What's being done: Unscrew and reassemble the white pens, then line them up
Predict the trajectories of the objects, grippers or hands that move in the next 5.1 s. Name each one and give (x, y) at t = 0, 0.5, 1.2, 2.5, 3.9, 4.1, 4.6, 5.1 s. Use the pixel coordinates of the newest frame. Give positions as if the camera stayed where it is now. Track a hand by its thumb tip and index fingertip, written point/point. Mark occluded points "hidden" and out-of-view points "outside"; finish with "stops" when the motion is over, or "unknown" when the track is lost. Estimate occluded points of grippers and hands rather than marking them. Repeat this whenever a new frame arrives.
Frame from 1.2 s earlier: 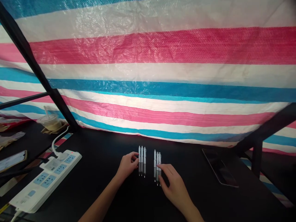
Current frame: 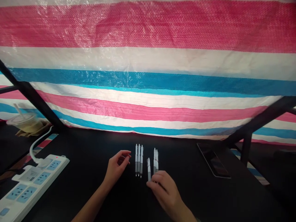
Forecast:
white pen with gray grip: (149, 173) (144, 169) (137, 177) (136, 179) (132, 173) (130, 171) (128, 168) (135, 177)
left hand: (129, 156)/(131, 153) (134, 161)/(135, 164) (134, 165)/(135, 166) (130, 165)/(132, 165) (125, 159)/(126, 160) (122, 156)/(123, 158) (119, 153)/(120, 155) (129, 163)/(130, 163)
right hand: (152, 184)/(145, 185) (157, 178)/(161, 183) (142, 188)/(137, 200) (144, 185)/(142, 198) (143, 197)/(149, 193) (143, 196)/(149, 193) (145, 197)/(150, 193) (143, 191)/(149, 192)

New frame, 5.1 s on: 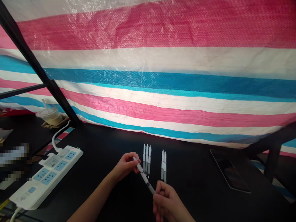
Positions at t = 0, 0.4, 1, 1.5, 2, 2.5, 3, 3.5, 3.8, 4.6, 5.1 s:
white pen with gray grip: (144, 176) (143, 177) (143, 176) (144, 176) (143, 176) (144, 178) (141, 172) stops
left hand: (138, 161)/(138, 162) (138, 166)/(138, 164) (137, 165)/(137, 163) (137, 165)/(137, 163) (137, 165)/(137, 163) (138, 165)/(139, 164) (142, 157)/(140, 148) (141, 156)/(140, 151) (140, 156)/(139, 152) (139, 154)/(138, 150) (140, 155)/(139, 152)
right hand: (151, 192)/(157, 193) (152, 187)/(152, 195) (153, 184)/(148, 197) (149, 191)/(153, 196) (150, 189)/(150, 194) (155, 184)/(153, 207) (154, 185)/(142, 188) (155, 184)/(141, 187) (155, 183)/(140, 188) (155, 184)/(141, 190) (155, 185)/(141, 193)

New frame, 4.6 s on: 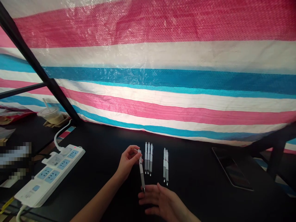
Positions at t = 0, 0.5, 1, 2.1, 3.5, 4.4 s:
white pen with gray grip: (142, 171) (142, 171) (142, 157) stops
white pen with gray grip: (165, 165) (165, 165) (165, 165) (163, 163) (144, 181) (142, 179)
left hand: (141, 153)/(139, 148) (142, 154)/(141, 151) (146, 145)/(145, 140) (155, 183)/(163, 181) (141, 167)/(142, 168) (137, 170)/(139, 169)
right hand: (157, 182)/(143, 189) (158, 183)/(143, 191) (154, 200)/(146, 203) (164, 176)/(168, 181) (146, 199)/(142, 210) (150, 190)/(151, 195)

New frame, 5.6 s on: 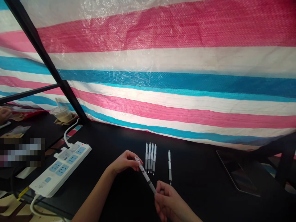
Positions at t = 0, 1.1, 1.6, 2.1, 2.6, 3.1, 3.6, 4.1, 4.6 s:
white pen with gray grip: (146, 176) (141, 161) (142, 163) (145, 167) (147, 177) (148, 173) stops
left hand: (141, 164)/(143, 164) (133, 149)/(135, 150) (135, 151)/(137, 152) (140, 155)/(141, 157) (144, 165)/(145, 165) (143, 162)/(144, 162) stops
right hand: (153, 192)/(158, 194) (155, 194)/(159, 194) (156, 193)/(161, 194) (155, 193)/(159, 195) (154, 187)/(153, 198) (158, 183)/(152, 192) (158, 182)/(157, 193) (158, 181)/(156, 188) (155, 183)/(156, 191)

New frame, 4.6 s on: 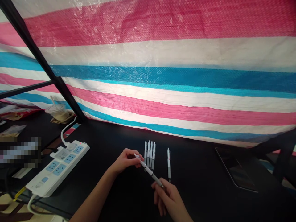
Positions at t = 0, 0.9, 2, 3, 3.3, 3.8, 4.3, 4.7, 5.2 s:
white pen with gray grip: (149, 171) (146, 171) (141, 169) (141, 168) (140, 169) (140, 167) (140, 160) (143, 156) (143, 157)
left hand: (142, 160)/(143, 161) (141, 161)/(143, 161) (143, 155)/(142, 145) (141, 152)/(139, 146) (142, 153)/(139, 147) (140, 151)/(138, 146) (142, 147)/(139, 141) (142, 148)/(143, 142) (136, 175)/(138, 168)
right hand: (154, 182)/(155, 189) (157, 180)/(152, 196) (154, 186)/(144, 183) (156, 187)/(143, 183) (157, 186)/(145, 184) (156, 185)/(144, 186) (156, 187)/(147, 192) (160, 179)/(156, 183) (171, 174)/(172, 182)

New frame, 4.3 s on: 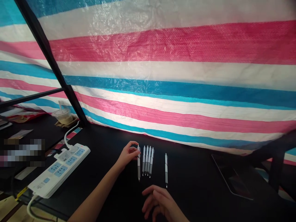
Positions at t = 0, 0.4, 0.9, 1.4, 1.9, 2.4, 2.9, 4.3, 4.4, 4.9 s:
white pen with gray grip: (166, 170) (166, 170) (167, 170) (160, 205) (146, 198) (148, 195) (146, 199) (148, 193) stops
left hand: (140, 151)/(138, 146) (141, 153)/(142, 147) (134, 178)/(136, 171) (147, 207)/(147, 190) (133, 190)/(132, 193) (135, 189)/(135, 189) (135, 188)/(136, 189) (133, 187)/(134, 187) stops
right hand: (152, 189)/(144, 195) (156, 181)/(153, 186) (168, 178)/(169, 187) (182, 209)/outside (158, 200)/(157, 198) (166, 198)/(161, 197) (162, 198)/(161, 195) (164, 198)/(162, 202) (165, 197)/(163, 210) (167, 198)/(166, 196)

